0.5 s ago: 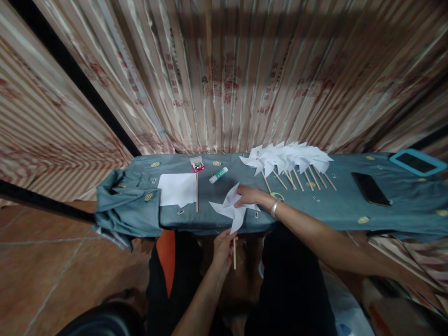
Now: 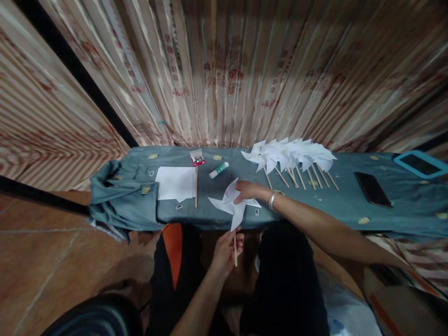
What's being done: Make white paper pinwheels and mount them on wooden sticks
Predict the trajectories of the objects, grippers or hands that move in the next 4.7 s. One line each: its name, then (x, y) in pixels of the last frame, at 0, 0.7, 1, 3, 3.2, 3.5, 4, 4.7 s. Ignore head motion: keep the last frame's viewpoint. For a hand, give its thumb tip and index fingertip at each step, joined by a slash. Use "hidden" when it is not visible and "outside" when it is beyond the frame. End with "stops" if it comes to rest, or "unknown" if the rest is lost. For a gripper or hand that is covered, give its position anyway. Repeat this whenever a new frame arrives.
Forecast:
left hand: (239, 227)/(240, 229) (236, 229)/(242, 233) (236, 227)/(242, 234) (247, 221)/(254, 228) (247, 222)/(255, 228) (247, 223)/(254, 229) (243, 226)/(247, 230) (246, 236)/(248, 236)

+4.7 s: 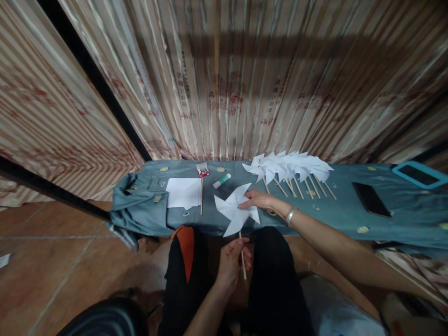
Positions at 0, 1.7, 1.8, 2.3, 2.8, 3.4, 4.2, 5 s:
white paper pinwheel on a wooden stick: (237, 209) (237, 214) (237, 214) (235, 213) (232, 193) (231, 153) (234, 156) (247, 160)
left hand: (245, 238)/(248, 241) (242, 235)/(248, 242) (243, 235)/(249, 242) (242, 234)/(247, 240) (237, 216)/(241, 221) (235, 174)/(237, 176) (234, 181)/(234, 181) (242, 186)/(242, 185)

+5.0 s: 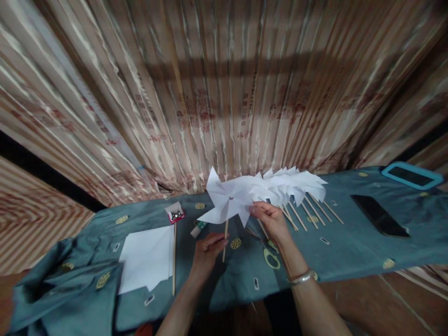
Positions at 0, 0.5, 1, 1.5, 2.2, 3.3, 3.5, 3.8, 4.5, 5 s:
white paper pinwheel on a wooden stick: (230, 200) (227, 200) (229, 201) (231, 203) (229, 202) (231, 203) (229, 203) (227, 202) (228, 204) (235, 208)
left hand: (229, 240)/(229, 236) (229, 239)/(228, 235) (230, 240)/(231, 235) (230, 244)/(230, 239) (229, 243)/(229, 237) (230, 245)/(231, 240) (229, 244)/(229, 238) (228, 243)/(228, 238) (230, 242)/(230, 249) (234, 250)/(235, 245)
right hand: (250, 209)/(250, 208) (243, 215)/(244, 218) (229, 228)/(229, 230) (269, 201)/(268, 201) (245, 212)/(243, 218) (250, 208)/(251, 205) (247, 211)/(249, 208) (242, 214)/(243, 217) (227, 239)/(223, 247) (266, 205)/(263, 203)

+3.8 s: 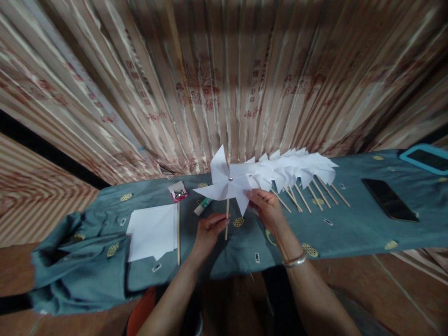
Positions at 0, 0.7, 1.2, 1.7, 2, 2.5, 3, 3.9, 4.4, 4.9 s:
white paper pinwheel on a wooden stick: (230, 181) (231, 183) (239, 187) (238, 188) (236, 188) (235, 187) (231, 182) (242, 179) (242, 181) (240, 183)
left hand: (230, 221)/(230, 216) (232, 220)/(232, 226) (236, 228)/(237, 223) (236, 228)/(237, 223) (235, 227)/(237, 224) (236, 227)/(237, 224) (236, 223)/(235, 218) (236, 226)/(234, 221) (216, 231)/(218, 227) (171, 236)/(176, 231)
right hand: (246, 193)/(246, 197) (230, 217)/(225, 224) (272, 185)/(268, 183) (257, 194)/(257, 192) (249, 197)/(249, 196) (238, 203)/(238, 209) (232, 211)/(235, 216) (246, 200)/(248, 206) (246, 200)/(249, 203) (248, 197)/(253, 200)

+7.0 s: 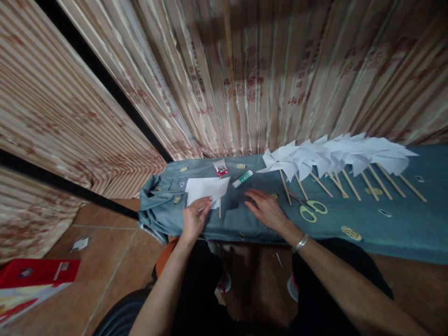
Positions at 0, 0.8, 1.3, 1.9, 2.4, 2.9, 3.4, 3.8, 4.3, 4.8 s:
white square paper sheet: (207, 191) (253, 206) (250, 207) (250, 206) (250, 207) (255, 207) (254, 207) (254, 203) (264, 202) (257, 202)
left hand: (211, 204)/(214, 205) (254, 232)/(261, 216) (258, 238)/(258, 217) (260, 238)/(257, 216) (260, 238)/(257, 217) (257, 236)/(257, 217) (256, 236)/(258, 217) (256, 235)/(257, 213) (264, 212)/(272, 204) (248, 212)/(254, 211)
right hand: (248, 203)/(245, 197) (267, 207)/(264, 206) (265, 205)/(262, 202) (263, 205)/(260, 202) (261, 213)/(262, 202) (290, 207)/(282, 196) (278, 209)/(275, 206) (282, 205)/(279, 206) (283, 220)/(279, 222) (283, 215)/(267, 202)

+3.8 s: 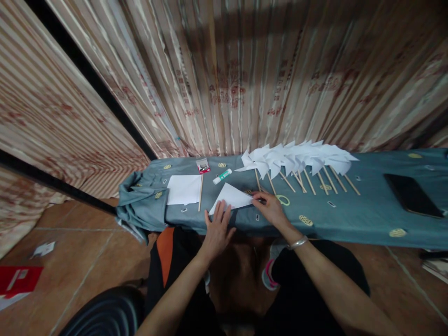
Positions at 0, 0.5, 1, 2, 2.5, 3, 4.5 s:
white square paper sheet: (230, 198) (237, 195) (233, 196) (229, 206) stops
left hand: (231, 226)/(232, 206) (236, 205)/(244, 197) (223, 205)/(229, 204) (218, 214)/(219, 203) (234, 233)/(236, 214) stops
right hand: (253, 199)/(252, 200) (252, 211)/(249, 213) (254, 208)/(241, 197) (243, 206)/(243, 209) (242, 205)/(242, 207) (242, 204)/(243, 207) (256, 206)/(249, 197)

